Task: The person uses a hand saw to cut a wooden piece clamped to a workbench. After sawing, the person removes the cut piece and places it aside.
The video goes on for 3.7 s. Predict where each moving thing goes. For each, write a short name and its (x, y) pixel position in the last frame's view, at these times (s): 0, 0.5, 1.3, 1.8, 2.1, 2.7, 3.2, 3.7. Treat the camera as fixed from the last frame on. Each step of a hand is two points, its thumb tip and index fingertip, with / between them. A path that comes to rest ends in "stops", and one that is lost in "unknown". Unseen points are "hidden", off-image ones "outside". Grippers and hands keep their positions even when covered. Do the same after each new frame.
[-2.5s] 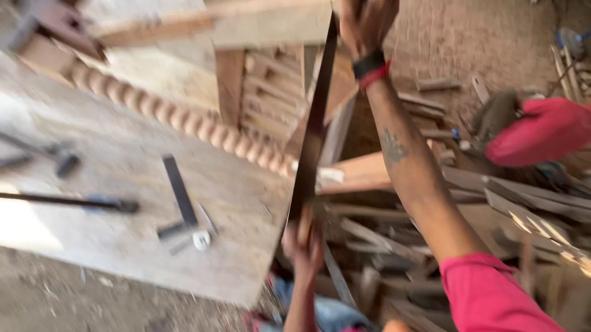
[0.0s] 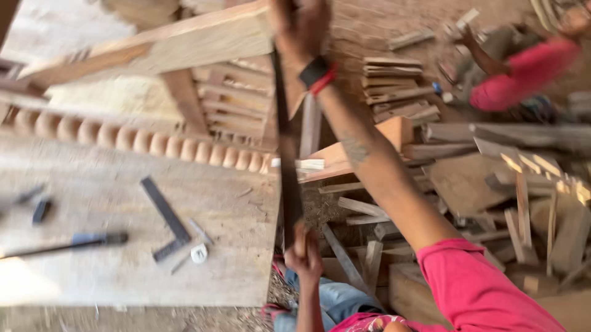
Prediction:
hand saw with cream handle: (287, 157) (298, 129) (244, 180) (193, 272) (147, 225) (133, 201) stops
small wooden offcut block: hidden hidden (360, 92) (369, 207) (374, 260) (298, 238) (192, 222) (192, 222)
left hand: (309, 211)/(294, 198) (314, 203)/(303, 187) (264, 259)/(237, 241) (248, 308)/(227, 291) (208, 261)/(178, 250) (287, 238)/(291, 231) (223, 217)/(210, 218) (250, 310)/(236, 308)
right hand: outside/(286, 10) outside (394, 66)/(361, 69) (327, 240)/(338, 250) (358, 273)/(367, 268) (291, 251)/(284, 224) (300, 160)/(295, 140) (325, 248)/(321, 242)

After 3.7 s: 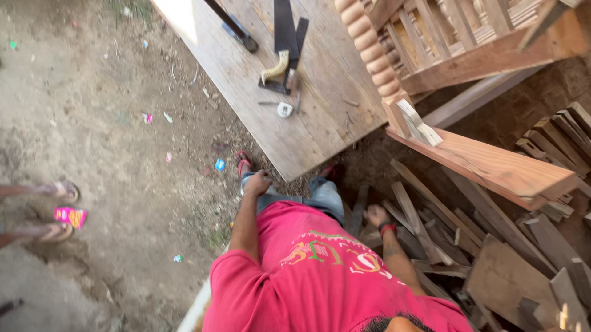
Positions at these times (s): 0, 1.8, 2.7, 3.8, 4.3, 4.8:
hand saw with cream handle: (285, 35) outside outside hidden hidden hidden
left hand: (279, 177)/(273, 167) (271, 68)/(268, 53) outside/(301, 36) (254, 90)/(256, 88) outside outside
right hand: (359, 199)/(361, 193) (519, 84)/(570, 80) (340, 176)/(362, 173) outside unknown

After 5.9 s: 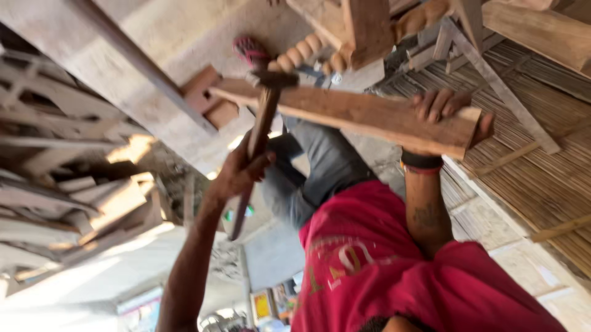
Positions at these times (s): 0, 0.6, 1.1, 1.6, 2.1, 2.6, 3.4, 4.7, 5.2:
wooden-handled hammer: (260, 138) (209, 69) (139, 40) (274, 127) (258, 108) (191, 117) (174, 205) (82, 183) (40, 36)
left hand: (265, 148)/(256, 119) (231, 104)/(221, 86) (217, 98)/(216, 97) (246, 120)/(236, 95) (258, 132)/(253, 107) (205, 127)/(190, 102) (180, 217)/(173, 216) (79, 179)/(84, 182) (31, 38)/(20, 37)
right hand: (507, 116)/(450, 107) (496, 142)/(437, 123) (498, 141)/(439, 125) (495, 140)/(436, 125) (486, 135)/(430, 122) (449, 114)/(426, 85) (334, 110)/(335, 102) unknown

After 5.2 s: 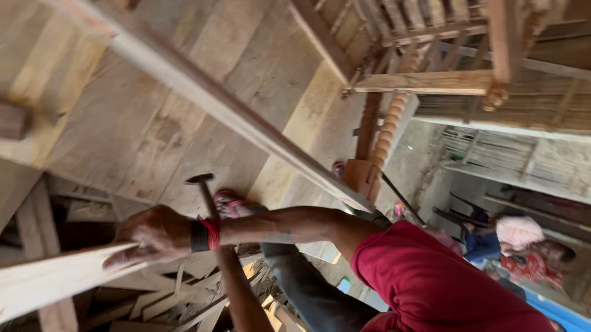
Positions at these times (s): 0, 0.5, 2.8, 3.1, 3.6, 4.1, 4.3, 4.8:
notched plywood sheet: (60, 281) (360, 139) hidden hidden hidden hidden hidden hidden
left hand: (213, 216)/(200, 221) (182, 218)/(167, 223) unknown
right hand: (97, 274)/(100, 257) (293, 209)/(288, 202) (346, 14)/(337, 7) outside unknown

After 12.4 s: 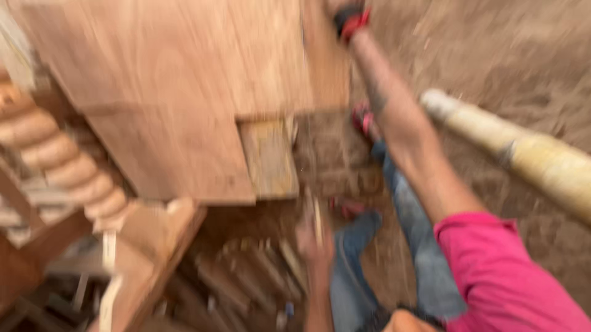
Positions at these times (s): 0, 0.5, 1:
second hand saw with pale handle: (312, 175) (307, 70) (313, 169)
left hand: (320, 158)/(303, 143) (321, 150)/(308, 134) (330, 235)/(313, 221)

